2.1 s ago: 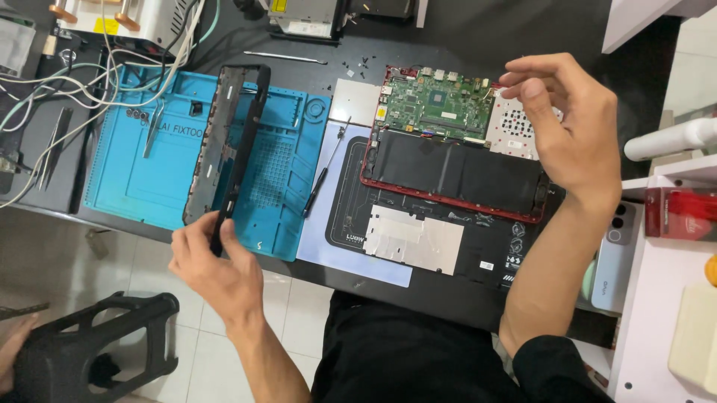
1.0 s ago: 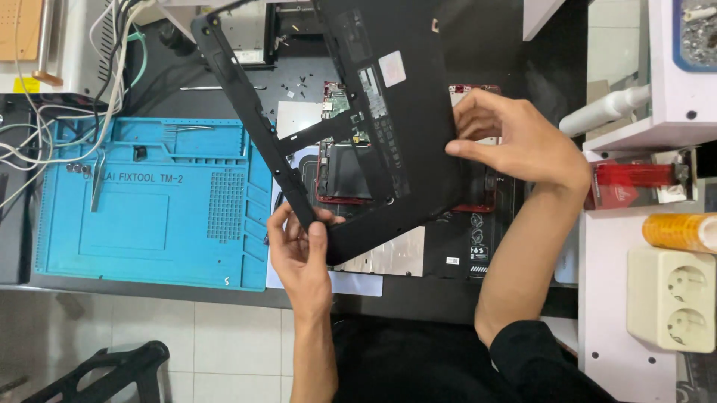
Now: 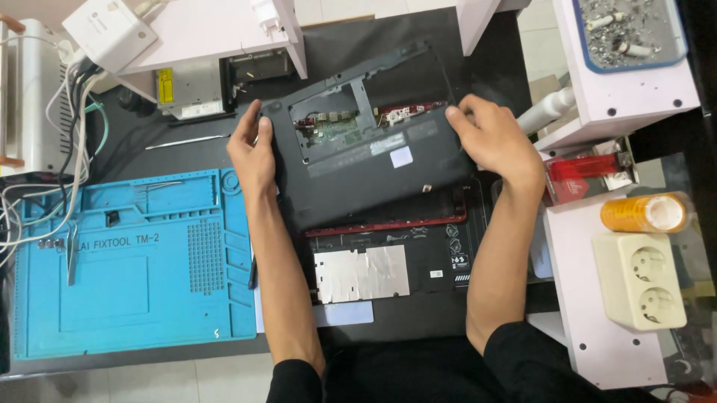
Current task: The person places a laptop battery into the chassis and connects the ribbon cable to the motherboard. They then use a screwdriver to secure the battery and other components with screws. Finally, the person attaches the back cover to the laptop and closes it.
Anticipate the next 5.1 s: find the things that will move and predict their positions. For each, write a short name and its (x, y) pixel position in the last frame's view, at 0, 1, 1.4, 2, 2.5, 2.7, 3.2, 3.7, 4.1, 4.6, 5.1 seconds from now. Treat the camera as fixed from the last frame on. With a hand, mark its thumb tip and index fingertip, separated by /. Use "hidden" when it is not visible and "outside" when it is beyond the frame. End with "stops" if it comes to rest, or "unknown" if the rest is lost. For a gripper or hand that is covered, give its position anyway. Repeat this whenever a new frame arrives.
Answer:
black laptop bottom cover: (367, 140) (360, 172) (355, 164) (355, 162) (354, 161) (353, 161) (352, 160) (352, 160) (352, 159) (352, 161) (338, 163)
left hand: (264, 117)/(256, 98) (265, 108)/(268, 92) (262, 108)/(268, 94) (260, 108)/(264, 94) (258, 109)/(262, 95) (258, 109)/(261, 96) (254, 110)/(259, 96) (255, 110)/(259, 97) (254, 111)/(259, 98) (253, 112)/(258, 100) (232, 126)/(236, 114)
right hand: (450, 109)/(459, 125) (338, 109)/(340, 98) (324, 114)/(326, 110) (325, 112)/(320, 100) (323, 113)/(325, 100) (319, 113)/(331, 101) (327, 122)/(319, 117) (329, 126)/(313, 120) (326, 129)/(321, 124) (326, 134)/(321, 122) (328, 140)/(318, 121)

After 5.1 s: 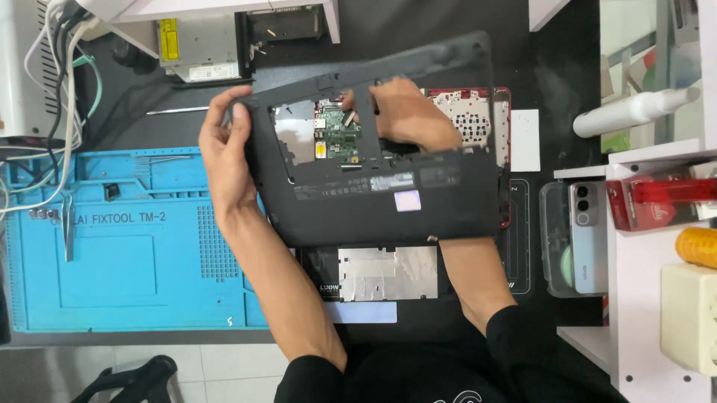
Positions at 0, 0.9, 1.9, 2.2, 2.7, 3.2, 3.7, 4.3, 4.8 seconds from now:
black laptop bottom cover: (372, 157) (260, 248) (302, 245) stops
left hand: (249, 107)/(253, 91) (162, 303)/(163, 295) (334, 113)/(336, 95) (332, 107)/(329, 100) (328, 99)/(325, 95) (331, 100)/(324, 96) (336, 101)/(318, 80) (335, 108)/(318, 85) (337, 107)/(324, 86)
right hand: (356, 124)/(346, 100) (358, 118)/(354, 105) (347, 106)/(348, 96) (345, 100)/(343, 93) (345, 98)/(346, 92) (347, 98)/(347, 92) (347, 96)/(347, 89) (354, 91)/(350, 88) (354, 96)/(350, 91)

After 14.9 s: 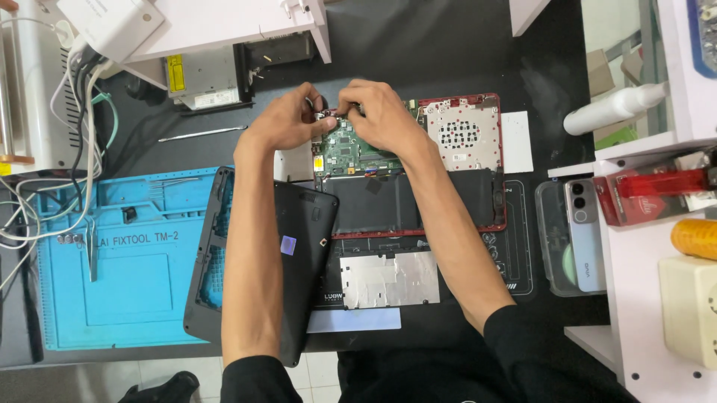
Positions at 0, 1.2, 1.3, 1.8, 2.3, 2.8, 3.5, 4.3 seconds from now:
black laptop bottom cover: (287, 264) (287, 264) (287, 264) (287, 264) (287, 264) (287, 264) (269, 278) (407, 191)
left hand: (334, 127)/(314, 111) (330, 122)/(312, 111) (331, 122)/(312, 111) (328, 118)/(315, 106) (333, 125)/(309, 112) (269, 166)/(247, 151) (253, 358)/(214, 360) (338, 217)/(308, 192)
right hand: (351, 111)/(346, 108) (340, 113)/(344, 108) (339, 114)/(344, 106) (339, 114)/(344, 105) (340, 118)/(342, 109) (334, 121)/(335, 108) (297, 213)/(291, 194) (505, 186)/(516, 168)

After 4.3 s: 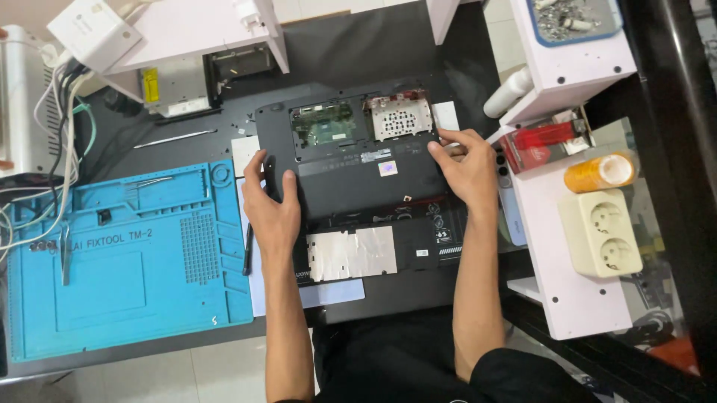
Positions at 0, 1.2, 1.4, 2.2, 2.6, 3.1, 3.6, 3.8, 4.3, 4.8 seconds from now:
black laptop bottom cover: (353, 159) (365, 152) (367, 153) (362, 155) (355, 152) (359, 176) (369, 195) stops
red laptop chassis with motherboard and battery: (387, 125) (387, 125) (387, 125) (387, 125) (392, 123) (359, 158) (367, 160) (365, 165) (364, 169) (367, 176)
left hand: (289, 174)/(261, 152) (311, 157)/(290, 136) (312, 161)/(292, 137) (298, 135)/(267, 127) (277, 126)/(270, 135) (240, 171)/(247, 150) (241, 203)/(256, 178) (240, 205)/(256, 182) (239, 209)/(255, 182) (243, 212)/(258, 190)
right hand: (432, 146)/(440, 133) (444, 143)/(451, 126) (445, 144)/(453, 129) (438, 123)/(442, 112) (446, 121)/(448, 103) (487, 107)/(466, 108) (500, 135)/(482, 136) (502, 140)/(485, 138) (499, 144)/(482, 144) (499, 150)/(485, 146)

